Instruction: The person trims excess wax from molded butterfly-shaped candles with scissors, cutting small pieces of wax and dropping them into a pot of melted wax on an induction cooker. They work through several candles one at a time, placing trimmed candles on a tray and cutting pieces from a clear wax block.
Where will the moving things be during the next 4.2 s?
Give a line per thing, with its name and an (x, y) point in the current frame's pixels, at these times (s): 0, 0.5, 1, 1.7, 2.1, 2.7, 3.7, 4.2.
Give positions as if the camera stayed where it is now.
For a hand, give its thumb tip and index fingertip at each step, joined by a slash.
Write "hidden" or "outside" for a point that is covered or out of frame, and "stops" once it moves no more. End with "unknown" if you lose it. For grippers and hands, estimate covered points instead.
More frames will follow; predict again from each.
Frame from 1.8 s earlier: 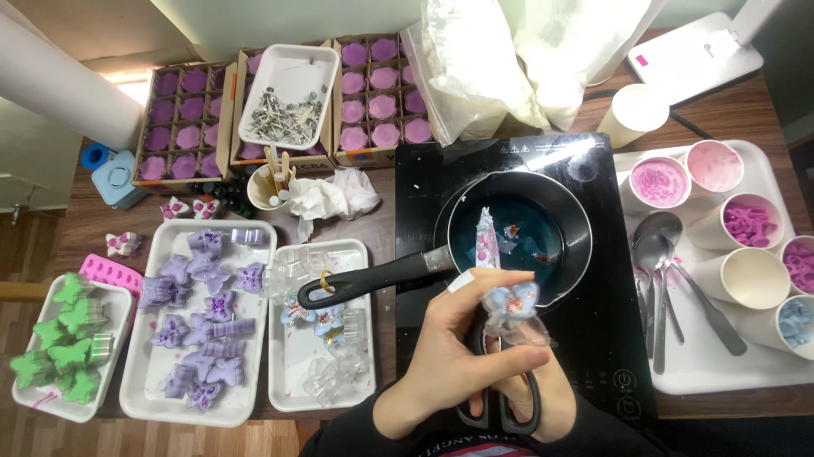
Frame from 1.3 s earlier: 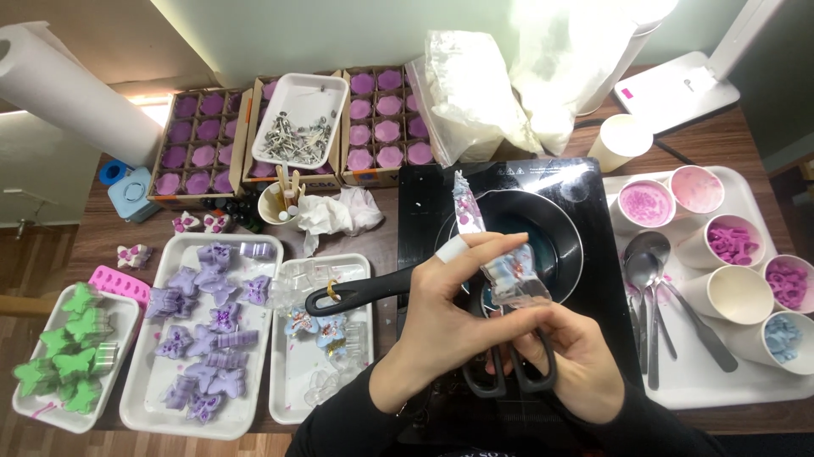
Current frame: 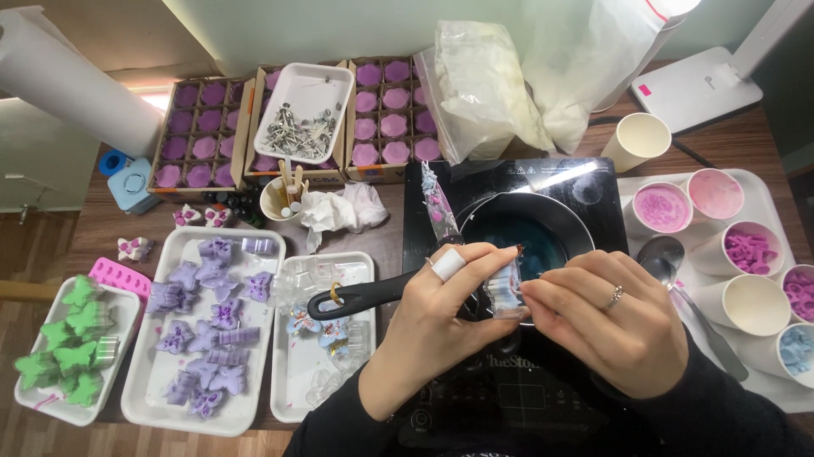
black-handled scissors: (460, 261) (454, 260) (449, 255) (451, 243) (468, 256) (511, 271) (602, 331) (601, 324)
clear plastic butterfly mold: (505, 289) (508, 287) (502, 288) (508, 272) (511, 273) (514, 284) (493, 269) (490, 252)
light blue wax butterfly piece: (509, 284) (513, 278) (529, 271) hidden hidden hidden hidden hidden
left hand: (518, 318)/(515, 250) (520, 318)/(518, 252) (517, 311)/(514, 245) (522, 293)/(512, 223) (545, 287)/(511, 219) (540, 314)/(522, 244) (481, 283)/(508, 231) (495, 277)/(498, 228)
right hand: (527, 310)/(530, 281) (532, 296)/(540, 278) (545, 285)/(546, 273) (557, 317)/(547, 297) (562, 300)/(529, 288) (559, 337)/(517, 312) (629, 380)/(612, 321) (646, 381)/(620, 309)

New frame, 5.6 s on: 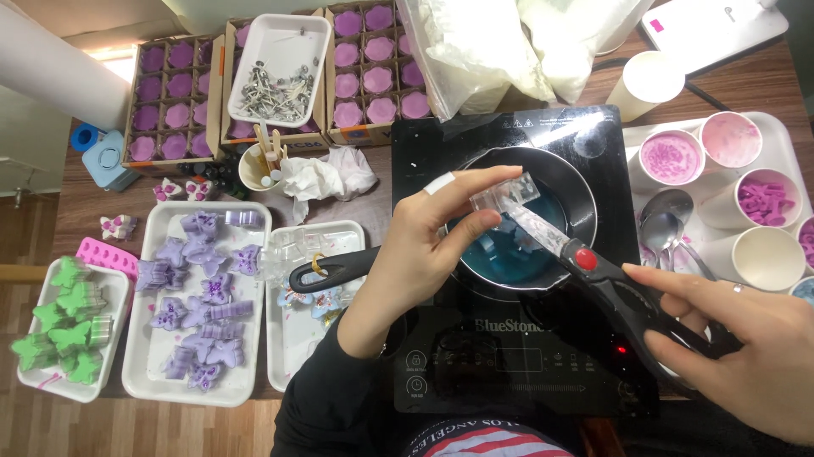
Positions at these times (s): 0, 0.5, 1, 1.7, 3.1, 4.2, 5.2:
clear plastic butterfly mold: (505, 194) (510, 198) (516, 202) (465, 166) (519, 193) (519, 189) (502, 191)
left hand: (499, 219)/(514, 171) (503, 216)/(514, 177) (505, 221)/(520, 187) (436, 163)/(464, 137) (490, 212)/(502, 180) (487, 211)/(501, 177) (469, 220)/(494, 183)
right hand: (648, 336)/(637, 265) (662, 351)/(640, 285) (660, 358)/(632, 285) (646, 344)/(628, 273) (650, 350)/(632, 280) (630, 342)/(619, 265) (637, 333)/(630, 268)

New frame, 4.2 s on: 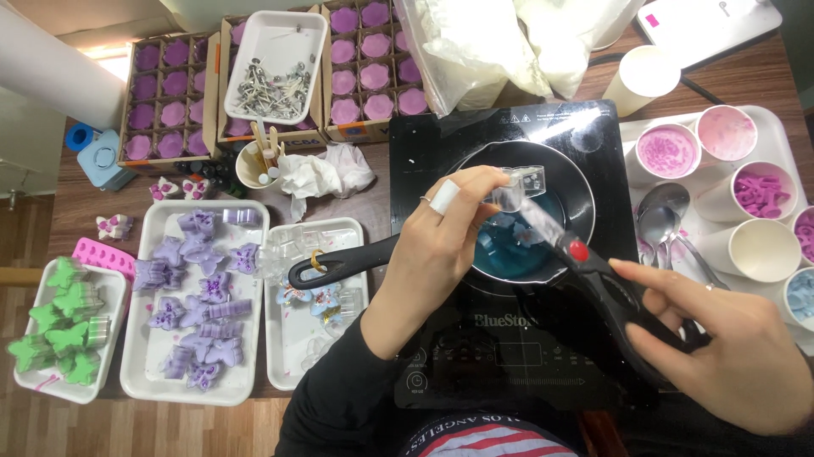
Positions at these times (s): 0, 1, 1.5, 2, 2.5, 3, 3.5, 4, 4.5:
black-handled scissors: (600, 275) (610, 272) (612, 281) (618, 273) (616, 273) (618, 289) (593, 285) (591, 286) (601, 281)
clear plastic butterfly mold: (519, 185) (502, 187) (507, 207) (505, 204) (505, 195) (482, 178) (499, 197) (499, 197) (491, 190)
left hand: (487, 207)/(501, 173) (470, 216)/(494, 179) (480, 233)/(502, 209) (480, 229)/(502, 205) (486, 228)/(499, 199) (466, 199)/(457, 161) (483, 216)/(477, 180) stops
right hand: (631, 337)/(619, 260) (638, 329)/(631, 264) (625, 320)/(623, 288) (638, 322)/(638, 280) (639, 328)/(637, 278) (656, 361)/(637, 293) (629, 351)/(613, 287) (637, 356)/(613, 285) (637, 352)/(620, 282)

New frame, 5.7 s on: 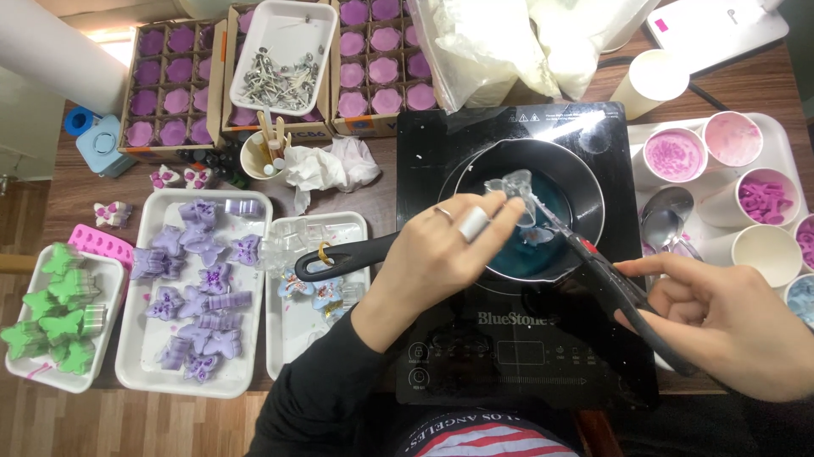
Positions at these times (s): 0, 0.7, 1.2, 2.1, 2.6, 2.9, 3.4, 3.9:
black-handled scissors: (610, 273) (619, 281) (625, 274) (606, 301) (582, 284) (592, 292) (597, 271) (568, 267)
clear plastic butterfly mold: (511, 194) (516, 197) (516, 185) (495, 181) (531, 193) (528, 187) (499, 177) (482, 189)
left hand: (493, 224)/(514, 198) (500, 226)/(524, 203) (500, 221)/(495, 185) (476, 209)/(470, 178) (496, 210)/(505, 190) (494, 212)/(505, 188) (484, 210)/(464, 166) (468, 218)/(459, 167)
right hand: (623, 323)/(621, 276) (654, 342)/(641, 288) (646, 330)/(646, 281) (643, 373)/(628, 309) (602, 345)/(588, 283) (615, 361)/(604, 293) (619, 342)/(602, 286) (569, 338)/(554, 274)

